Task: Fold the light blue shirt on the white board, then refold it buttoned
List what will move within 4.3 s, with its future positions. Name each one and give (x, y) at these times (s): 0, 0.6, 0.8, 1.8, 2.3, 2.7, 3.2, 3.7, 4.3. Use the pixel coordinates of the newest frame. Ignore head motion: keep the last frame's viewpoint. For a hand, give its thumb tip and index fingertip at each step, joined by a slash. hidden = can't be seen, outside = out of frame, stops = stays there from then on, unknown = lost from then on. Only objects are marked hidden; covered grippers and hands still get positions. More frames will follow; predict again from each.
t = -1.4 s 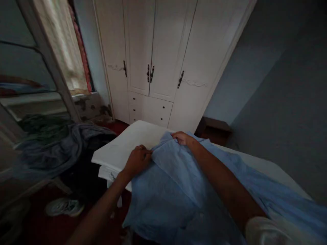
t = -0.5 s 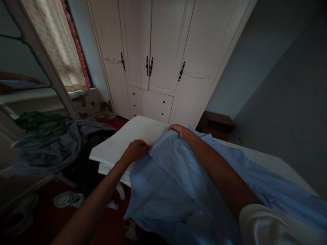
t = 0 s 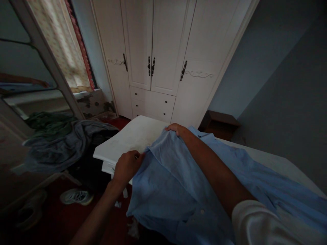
light blue button-up shirt: (194, 178) (200, 183) (202, 184) (208, 192) (210, 192) (199, 180) (194, 175) stops
left hand: (144, 153)/(141, 160) (168, 164)/(170, 154) (168, 159)/(164, 148) (165, 153)/(159, 150) unknown
right hand: (165, 130)/(165, 131) (192, 134)/(193, 134) (219, 156)/(219, 156) outside outside (185, 136)/(177, 131) (169, 129)/(162, 129) (172, 127)/(166, 127) (172, 125)/(165, 124)

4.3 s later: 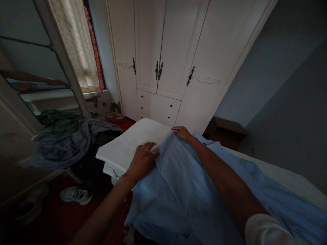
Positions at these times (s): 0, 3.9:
right hand: (176, 130)/(170, 129) outside

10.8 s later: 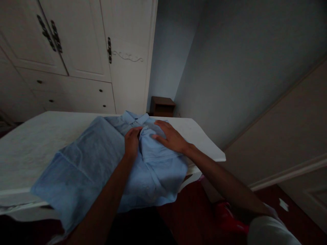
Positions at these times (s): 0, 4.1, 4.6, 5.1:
right hand: (154, 137)/(153, 124) (178, 131)/(172, 128) (153, 129)/(156, 123) (156, 127)/(161, 122)

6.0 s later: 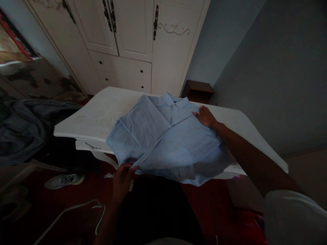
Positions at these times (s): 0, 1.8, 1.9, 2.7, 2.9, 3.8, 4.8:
light blue button-up shirt: (169, 138) (167, 142) (167, 146) (168, 148) (166, 149) (165, 139) (164, 142)
left hand: (136, 167)/(133, 168) (127, 193)/(126, 196) (125, 202)/(127, 200) (125, 206)/(124, 201) (109, 202)/(108, 201) (117, 192)/(114, 186) (121, 195)/(116, 195)

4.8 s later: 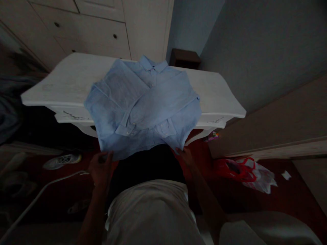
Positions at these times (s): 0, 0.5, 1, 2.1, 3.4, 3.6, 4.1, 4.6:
light blue button-up shirt: (146, 108) (147, 112) (147, 115) (146, 114) (146, 107) (147, 109) (145, 124) (141, 117)
left hand: (112, 153)/(108, 154) (96, 153)/(92, 151) (96, 165)/(84, 159) (104, 155)/(107, 153) (110, 142)/(123, 137) (107, 145)/(122, 140) (84, 149)/(99, 145) (60, 122)/(80, 123)
right hand: (176, 148)/(176, 150) (193, 143)/(194, 144) (193, 156)/(193, 148) (191, 142)/(188, 142) (174, 136)/(171, 134) (175, 136)/(172, 137) (197, 135)/(192, 134) (207, 114)/(200, 109)

